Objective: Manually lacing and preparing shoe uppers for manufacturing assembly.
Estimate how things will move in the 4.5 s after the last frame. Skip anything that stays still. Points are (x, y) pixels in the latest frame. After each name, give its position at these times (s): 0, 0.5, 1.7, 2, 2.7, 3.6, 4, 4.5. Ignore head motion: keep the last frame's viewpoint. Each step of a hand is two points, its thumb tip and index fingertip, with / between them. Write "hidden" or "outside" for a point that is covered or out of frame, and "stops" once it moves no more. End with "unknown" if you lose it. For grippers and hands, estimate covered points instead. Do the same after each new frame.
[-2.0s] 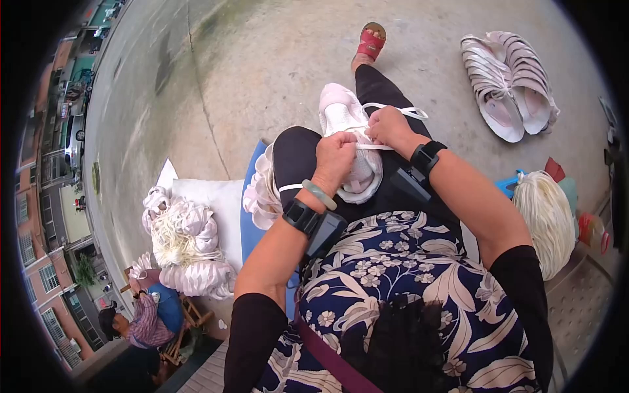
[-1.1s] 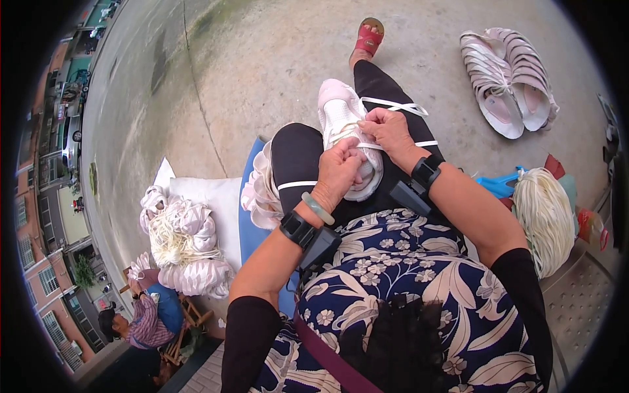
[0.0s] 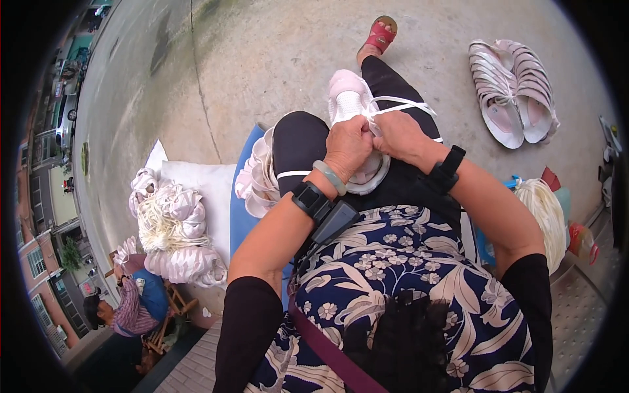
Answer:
flat white shoelace: (370, 118) (372, 120) (353, 130) (355, 126) (350, 133) (353, 132) stops
left hand: (366, 129)/(364, 128) (381, 139)/(373, 136) (266, 161)/(263, 154) (333, 140)/(338, 124) (336, 136)/(327, 139) (307, 152)/(298, 158) (278, 181)/(271, 186) (290, 178)/(285, 179)
right hand: (376, 141)/(382, 130) (384, 137)/(386, 134) (385, 112)/(385, 103) (371, 114)/(369, 109) (359, 130)/(367, 129) (366, 125)/(377, 129) (366, 124)/(375, 126) (375, 136)/(380, 135)

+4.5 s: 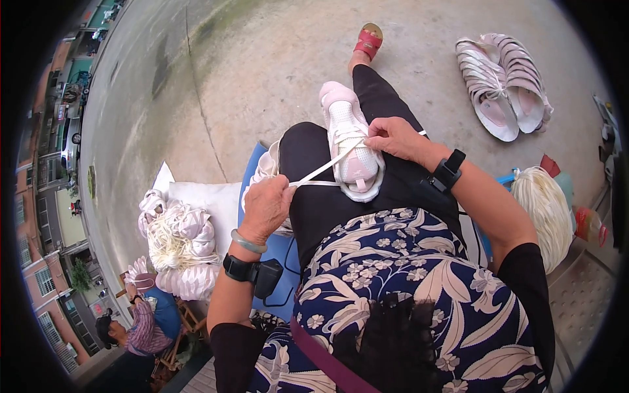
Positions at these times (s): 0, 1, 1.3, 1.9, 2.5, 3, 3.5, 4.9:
left hand: (291, 190)/(286, 191) (327, 154)/(326, 155) (358, 207)/(365, 203) (236, 191)/(235, 182) (203, 218)/(202, 220) (233, 210)/(237, 219) (324, 158)/(327, 161) (327, 150)/(330, 154)
right hand: (368, 143)/(373, 142) (369, 131)/(368, 130) (361, 151)/(358, 146) (390, 75)/(378, 75) (513, 165)/(513, 152) (504, 138)/(500, 146) (381, 144)/(380, 151) (371, 139)/(376, 144)

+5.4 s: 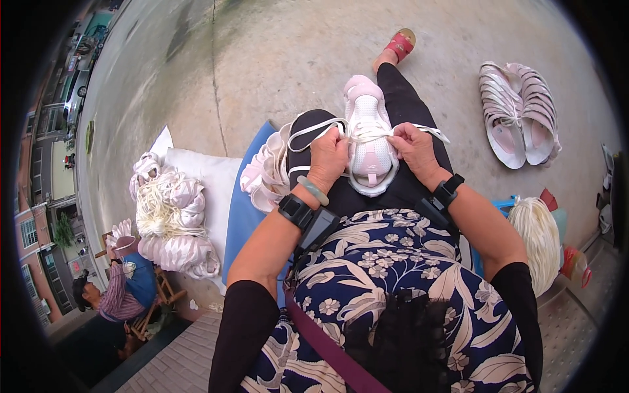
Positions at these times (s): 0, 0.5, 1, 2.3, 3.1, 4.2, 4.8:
flat white shoelace: (370, 135) (364, 142) (363, 133) (375, 143) (371, 141) (386, 134) (388, 133)
left hand: (347, 139)/(346, 144) (350, 164)/(340, 149) (345, 154)/(337, 156) (355, 153)/(351, 147) (353, 133)/(356, 136) (379, 148)/(378, 142) (387, 149)/(386, 140)
right hand: (390, 139)/(394, 139) (376, 157)/(383, 152) (372, 146)/(376, 144) (490, 192)/(493, 193) (399, 163)/(401, 158) (389, 160)/(393, 143) (395, 151)/(393, 144)

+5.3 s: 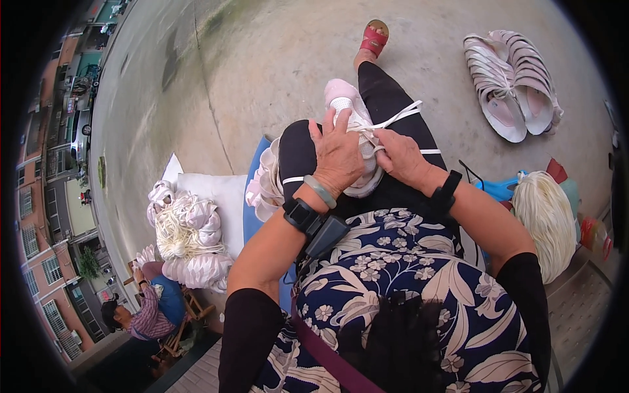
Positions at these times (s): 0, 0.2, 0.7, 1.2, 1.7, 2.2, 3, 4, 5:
pink and white shoe upper: (355, 136) (354, 137) (352, 138) (351, 139) (351, 139) (351, 139) (342, 143) stops
flat white shoelace: (366, 131) (356, 137) (353, 140) (352, 139) (350, 141) (348, 143) (340, 148) (342, 151) (351, 144)
left hand: (350, 148)/(349, 143) (274, 177)/(274, 173) (287, 169)/(284, 162) (339, 156)/(332, 154) (319, 157)/(312, 161) (287, 175)/(283, 183) (336, 184)/(329, 186) (336, 221)/(336, 222) (248, 197)/(249, 201)
right hand: (381, 153)/(376, 136) (383, 152)/(376, 140) (383, 133)/(386, 126) (370, 115)/(372, 123) (369, 146)/(365, 129) (375, 132)/(368, 124) (353, 135)/(349, 144) (323, 119)/(316, 117) (501, 158)/(504, 158)

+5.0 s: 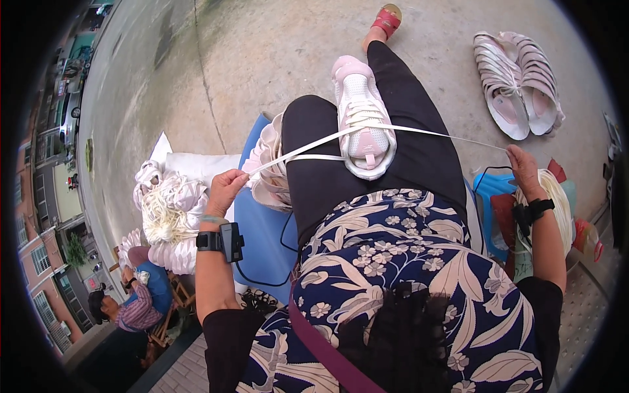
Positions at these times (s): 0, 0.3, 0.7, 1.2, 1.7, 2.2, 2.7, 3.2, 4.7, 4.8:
flat white shoelace: (364, 123) (362, 122) (363, 124) (373, 121) (401, 136) (383, 129) (358, 119) (357, 118) (361, 112) (361, 112)
left hand: (247, 176)/(247, 180) (225, 190)/(225, 197) (334, 168)/(332, 166) (390, 166)/(383, 164) (409, 126)/(409, 123) (384, 114)/(384, 116) (160, 111)/(169, 105) (197, 130)/(201, 125) (350, 136)/(349, 128) (350, 136)/(349, 128)
right hand: (508, 151)/(510, 151) (502, 150)/(506, 152) (411, 139)/(397, 115) (403, 159)/(400, 165) (444, 163)/(441, 168) (500, 146)/(497, 151) (523, 135)/(521, 134) (501, 123)/(499, 128) (379, 132)/(374, 122) (379, 132)/(375, 121)

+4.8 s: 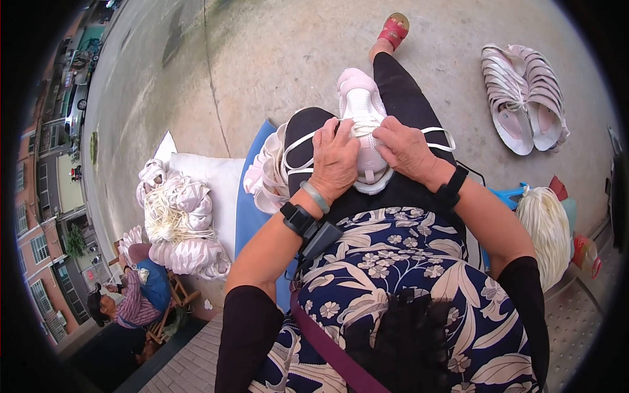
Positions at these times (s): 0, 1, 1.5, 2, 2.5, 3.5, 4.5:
flat white shoelace: (365, 128) (366, 127) (367, 124) (373, 136) (370, 139) (371, 141) (395, 135)
left hand: (353, 151)/(353, 143) (357, 147)/(358, 142) (362, 143)/(362, 139) (358, 148)/(355, 142) (353, 150)/(343, 146) (351, 154)/(351, 145) (382, 149)/(377, 147)
right hand: (382, 148)/(379, 137) (382, 145)/(382, 136) (379, 142)/(378, 138) (456, 167)/(457, 164) (410, 155)/(413, 154) (408, 113)/(402, 108) (551, 46)/(546, 36)

